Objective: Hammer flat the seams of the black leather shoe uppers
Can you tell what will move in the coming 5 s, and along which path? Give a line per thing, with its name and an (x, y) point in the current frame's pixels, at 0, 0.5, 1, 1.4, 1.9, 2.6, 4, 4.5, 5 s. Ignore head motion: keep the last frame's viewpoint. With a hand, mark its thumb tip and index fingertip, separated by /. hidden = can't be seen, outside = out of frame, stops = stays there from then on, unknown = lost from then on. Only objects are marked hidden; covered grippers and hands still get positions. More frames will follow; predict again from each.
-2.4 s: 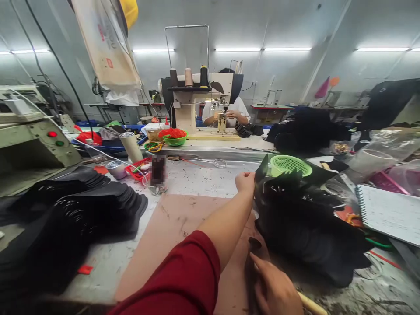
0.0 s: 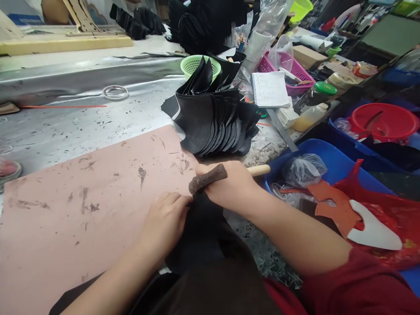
wooden-handled hammer: (213, 176) (211, 179) (202, 194) (194, 207) (186, 221) (179, 233) (171, 248) (158, 249) (128, 268)
black leather shoe upper: (184, 245) (182, 250) (175, 256) (173, 260) (167, 265) (157, 277) (141, 305) outside outside
left hand: (186, 206)/(191, 204) (184, 212)/(188, 210) (177, 222)/(185, 218) (170, 228)/(176, 230) (157, 242)/(166, 243) (146, 259)/(159, 254) (120, 279)/(143, 273) (104, 292)/(127, 288) (83, 302)/(109, 299)
right hand: (205, 179)/(203, 180) (205, 187)/(202, 186) (199, 197)/(197, 201) (195, 208)/(191, 210) (185, 218)/(181, 219) (173, 233)/(170, 237) (155, 246)/(158, 247) (148, 259)/(150, 260) (125, 275)/(124, 281)

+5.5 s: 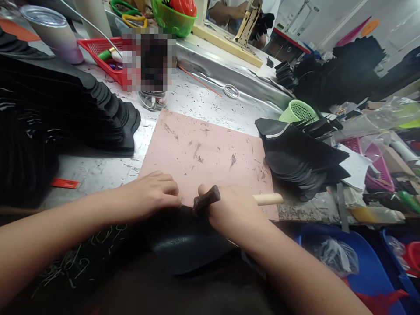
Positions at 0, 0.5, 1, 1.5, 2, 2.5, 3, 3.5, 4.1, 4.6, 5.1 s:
wooden-handled hammer: (210, 199) (193, 193) (184, 183) (273, 190) (277, 192) (281, 195) (273, 187) (294, 195) (270, 181) (270, 178) (274, 178)
black leather shoe upper: (187, 238) (179, 239) (189, 249) (203, 214) hidden hidden hidden hidden hidden hidden hidden
black leather shoe upper: hidden hidden hidden hidden hidden hidden (279, 129) (282, 164) (230, 212) (235, 213) (235, 209)
left hand: (170, 198)/(180, 209) (156, 209)/(168, 215) (182, 235)/(184, 232) (176, 214)/(190, 223) unknown
right hand: (204, 202)/(201, 204) (193, 199)/(188, 202) (177, 188)/(176, 185) (264, 192)/(253, 194) unknown

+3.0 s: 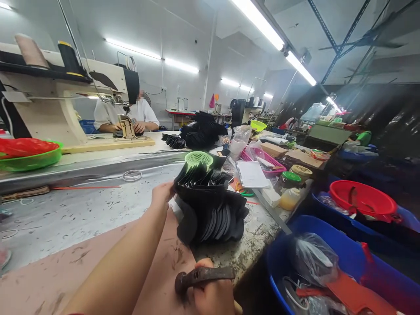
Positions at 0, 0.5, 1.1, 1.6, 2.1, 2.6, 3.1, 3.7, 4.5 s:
wooden-handled hammer: (205, 277) (223, 275) (185, 287) (176, 291) (189, 276) (182, 287) (172, 309) outside outside
black leather shoe upper: (184, 199) (146, 296) outside outside outside outside outside outside outside
left hand: (174, 179)/(174, 181) (112, 312)/outside outside outside outside outside outside outside outside
right hand: (202, 284)/(194, 274) (217, 283)/(208, 279) (184, 287)/(183, 293) (179, 287)/(179, 293) (187, 282)/(185, 280) (178, 302)/(179, 306) outside outside outside

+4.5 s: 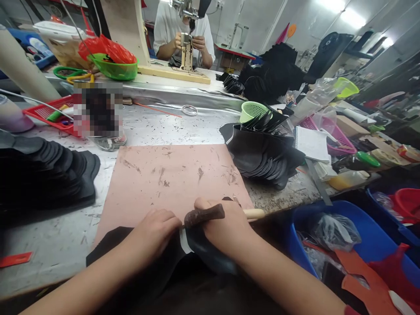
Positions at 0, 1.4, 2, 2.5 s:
wooden-handled hammer: (207, 214) (179, 228) (162, 225) (149, 230)
black leather shoe upper: (182, 243) (159, 266) (147, 275) (140, 279)
left hand: (174, 227)/(181, 233) (140, 237)/(152, 246) (124, 243)/(137, 251) (111, 243)/(126, 250)
right hand: (204, 215)/(198, 217) (179, 227)/(175, 230) (164, 231)/(158, 233) (149, 234)/(146, 235)

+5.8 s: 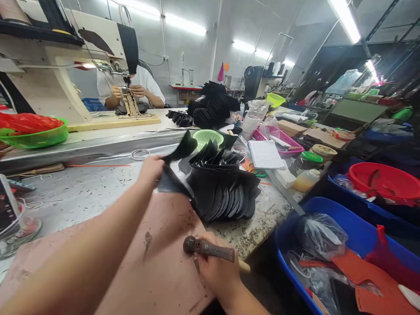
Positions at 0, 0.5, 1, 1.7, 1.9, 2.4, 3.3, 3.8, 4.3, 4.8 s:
wooden-handled hammer: (213, 250) (234, 244) (191, 249) (190, 253) (186, 254) (191, 239) (187, 266) (178, 278) (170, 306) outside
black leather shoe upper: (174, 166) outside outside outside outside outside outside outside outside outside
left hand: (165, 152)/(164, 153) outside (170, 280)/(173, 270) (172, 285)/(178, 274) (173, 285)/(179, 277) (168, 285)/(176, 279) (156, 314)/(165, 308) outside outside outside
right hand: (204, 249)/(197, 244) (228, 249)/(223, 247) (193, 247)/(190, 248) (191, 249)/(190, 252) (189, 250)/(187, 253) (191, 248)/(190, 250) (184, 275)/(180, 276) (177, 293)/(174, 295) (167, 313)/(165, 314) outside

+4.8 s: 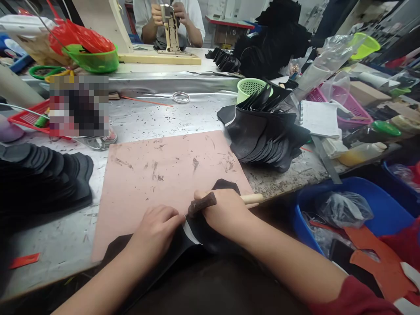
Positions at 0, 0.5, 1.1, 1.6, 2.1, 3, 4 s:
wooden-handled hammer: (205, 203) (199, 211) (195, 211) (182, 219) (170, 230) (147, 228) (161, 189)
black leather shoe upper: (194, 234) (186, 239) (174, 251) (161, 261) (155, 270) (142, 282) (149, 256)
left hand: (176, 220)/(185, 221) (167, 225)/(181, 224) (159, 229)/(170, 233) (148, 235)/(158, 240) (136, 242)/(147, 246) (107, 259)/(126, 260) (191, 284)/(193, 268)
right hand: (203, 204)/(200, 206) (197, 209)/(195, 212) (192, 215)/(191, 217) (180, 221)/(178, 222) (167, 229)/(166, 232) (145, 234)/(143, 237) (159, 200)/(154, 201)

